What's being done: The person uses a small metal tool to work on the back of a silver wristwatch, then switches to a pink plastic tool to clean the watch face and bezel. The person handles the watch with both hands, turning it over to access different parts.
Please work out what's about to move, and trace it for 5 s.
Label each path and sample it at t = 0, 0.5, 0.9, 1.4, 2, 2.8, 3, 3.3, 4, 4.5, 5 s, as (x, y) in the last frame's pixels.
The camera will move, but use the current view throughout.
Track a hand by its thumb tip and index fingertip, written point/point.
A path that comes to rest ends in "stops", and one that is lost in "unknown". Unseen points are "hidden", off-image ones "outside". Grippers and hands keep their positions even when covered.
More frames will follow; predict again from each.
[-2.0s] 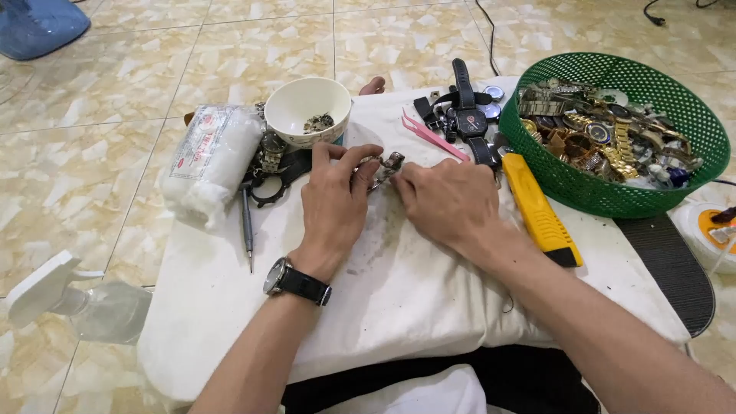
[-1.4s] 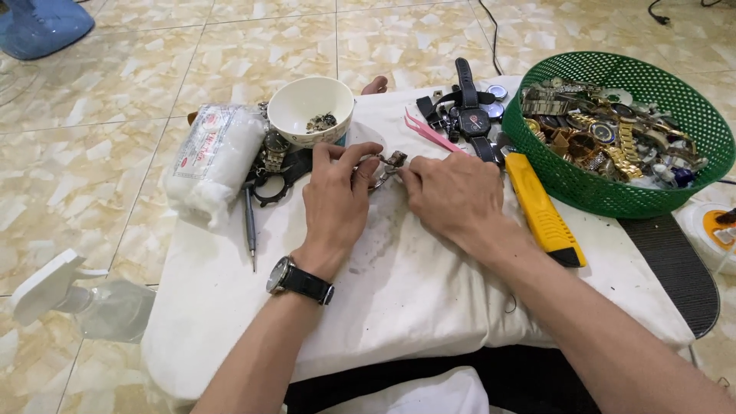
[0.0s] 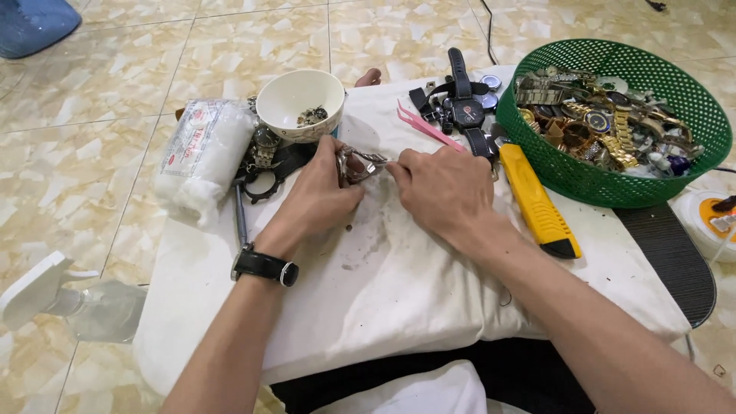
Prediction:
small metal tweezers: (385, 164) (390, 155) (372, 168) stops
left hand: (358, 191)/(353, 161) (345, 189)/(342, 164) (350, 183)/(336, 164) (350, 180)/(335, 167) (351, 180)/(336, 167) (349, 176)/(334, 163) (347, 179)/(333, 165) (347, 175)/(332, 166) (351, 178)/(336, 167) (349, 179)/(336, 169) (345, 184)/(346, 140)
right hand: (398, 161)/(406, 174) (405, 156)/(413, 169) (385, 167)/(395, 180) (387, 164)/(400, 179) (384, 166)/(401, 190) (389, 163)/(404, 180) (388, 172)/(399, 184) (387, 167)/(397, 185) (395, 171)/(395, 185) (395, 173)/(396, 189) (396, 175)/(401, 188)

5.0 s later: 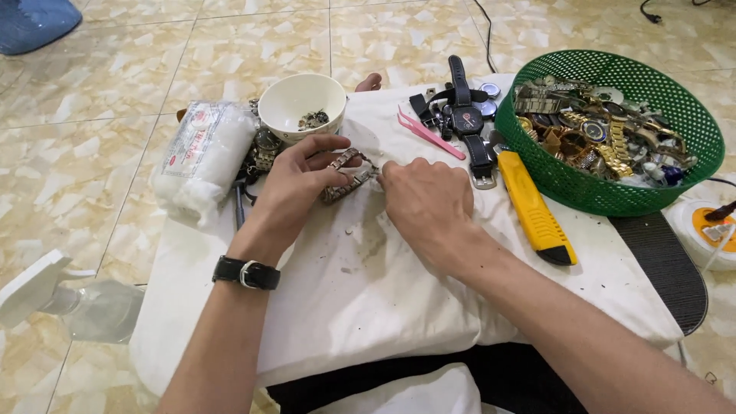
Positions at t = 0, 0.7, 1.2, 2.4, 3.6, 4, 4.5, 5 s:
silver metal-band wristwatch: (350, 174) (359, 168) (373, 162) (380, 156) stops
small metal tweezers: (377, 173) (378, 176) (396, 166) (398, 163) stops
left hand: (347, 185)/(349, 142) (335, 173)/(348, 142) (357, 179)/(374, 147) (371, 190)/(399, 112) (372, 182)/(395, 116) (370, 179)/(386, 111) (366, 177)/(380, 111) (362, 178)/(379, 113)
right hand: (399, 177)/(403, 190) (394, 179)/(404, 194) (411, 158)/(420, 175) (408, 158)/(415, 171) (415, 163)/(421, 170) (415, 163)/(419, 167) (408, 164)/(405, 174) (414, 163)/(412, 167)

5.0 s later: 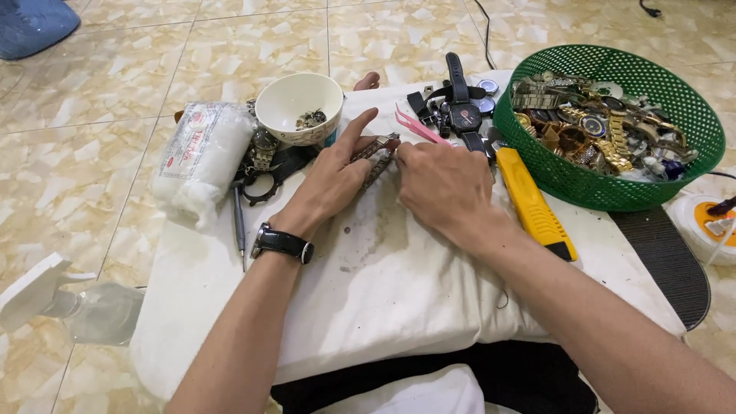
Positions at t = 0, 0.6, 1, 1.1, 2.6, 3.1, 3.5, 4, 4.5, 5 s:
left hand: (360, 175)/(376, 110) (365, 172)/(386, 113) (365, 173)/(386, 111) (367, 172)/(386, 111) (365, 172)/(391, 119) (366, 172)/(389, 122) (366, 171)/(390, 122) (363, 175)/(388, 117) (351, 187)/(385, 115) (349, 191)/(386, 130)
right hand: (411, 160)/(410, 164) (404, 166)/(404, 180) (397, 163)/(404, 183) (405, 155)/(405, 171) (403, 166)/(406, 170) (401, 161)/(401, 164) (390, 178)/(391, 184) (399, 175)/(399, 176) (406, 165)/(407, 172) (404, 163)/(407, 172)

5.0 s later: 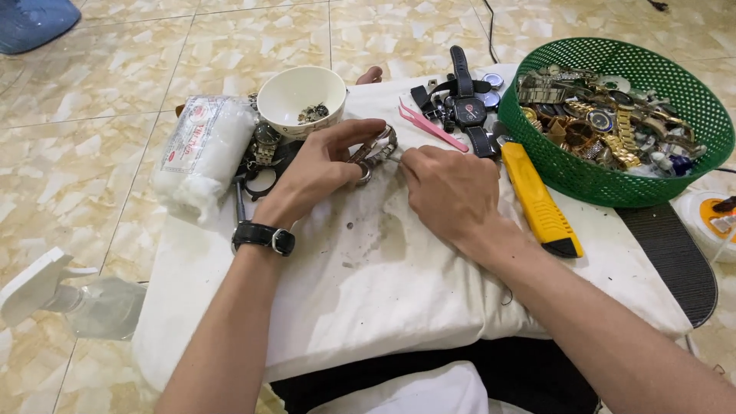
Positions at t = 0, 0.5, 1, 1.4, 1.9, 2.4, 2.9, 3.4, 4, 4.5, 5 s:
silver metal-band wristwatch: (373, 152) (369, 154) (367, 158) (365, 159) (366, 159) (362, 168) (364, 163) (363, 162) (363, 162) (363, 164) (360, 167)
small metal tweezers: (396, 160) (394, 157) (391, 153) (390, 152) (388, 163) (388, 165) (375, 163) (372, 164) (372, 163) (370, 162) hidden
left hand: (351, 185)/(388, 123) (350, 179)/(381, 117) (350, 179)/(370, 135) (348, 164)/(367, 137) (352, 167)/(360, 146) (337, 175)/(349, 154) (352, 164)/(344, 150) stops
right hand: (406, 157)/(409, 166) (400, 155)/(404, 160) (404, 166)/(408, 171) (404, 158)/(401, 162) (398, 168)/(397, 172) (405, 169)/(403, 179) (380, 172)/(387, 182) (387, 168)/(392, 178) (389, 164)/(395, 182) (389, 165)/(389, 184) (384, 164)/(395, 172)

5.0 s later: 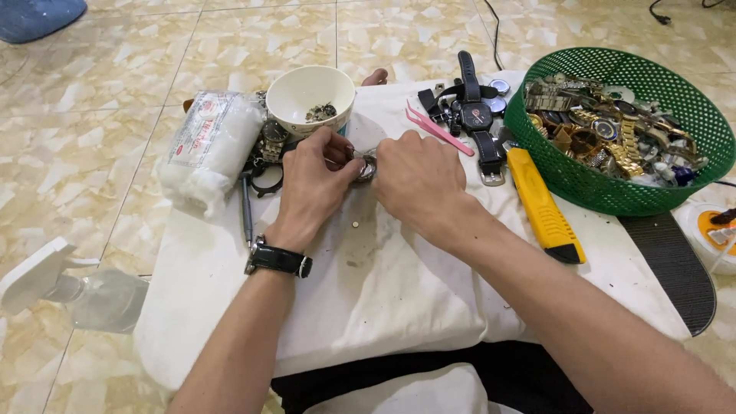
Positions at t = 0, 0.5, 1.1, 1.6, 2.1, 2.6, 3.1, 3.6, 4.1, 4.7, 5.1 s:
small metal tweezers: hidden hidden hidden hidden (379, 165) (380, 176) (382, 178) (382, 175) (380, 177) (391, 160) (401, 152)
right hand: (390, 165)/(400, 172) (393, 168)/(403, 180) (394, 168)/(398, 183) (392, 165)/(394, 177) (398, 172)/(398, 178) (401, 181)/(402, 188) (397, 184)/(403, 190) (398, 179)/(401, 185) (395, 179)/(398, 187) (406, 162)/(411, 171) (422, 159)/(412, 169)

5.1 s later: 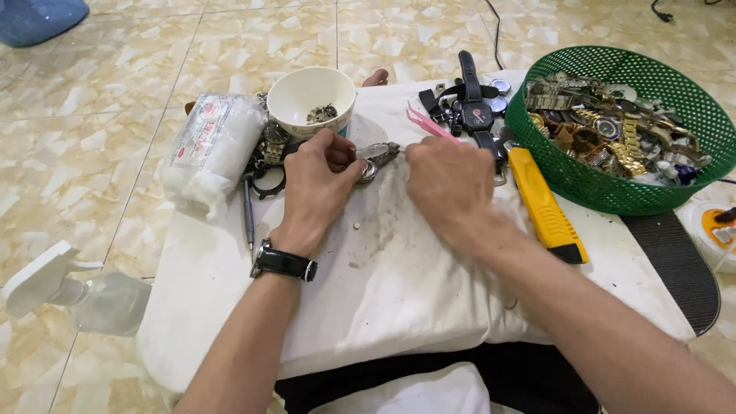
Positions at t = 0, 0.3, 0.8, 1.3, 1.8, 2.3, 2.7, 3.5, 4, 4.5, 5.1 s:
silver metal-band wristwatch: (371, 162) (372, 162) (372, 164) (374, 164) (368, 171) (371, 167) (381, 146) (394, 162) (382, 149) (384, 159) (385, 162)
small metal tweezers: (401, 152) (390, 162) (396, 163) (403, 163) (406, 151) (410, 149) (413, 164) (451, 182) (476, 194) hidden hidden
left hand: (363, 166)/(352, 154) (361, 165)/(353, 153) (362, 166)/(353, 154) (359, 163)/(350, 149) (361, 151)/(357, 142) (379, 180)/(369, 162) (377, 139)/(380, 140) (389, 142)/(393, 139) (370, 136)/(372, 137) (374, 144)/(375, 136) (375, 145)/(379, 139)
right hand: (423, 159)/(413, 169) (410, 165)/(410, 174) (418, 167)/(415, 176) (411, 165)/(402, 166) (421, 159)/(412, 154) (423, 158)/(416, 153) (426, 174)/(421, 170) (382, 188)/(392, 143) (362, 166)/(385, 135) (373, 169)/(397, 121) (364, 174)/(382, 115)

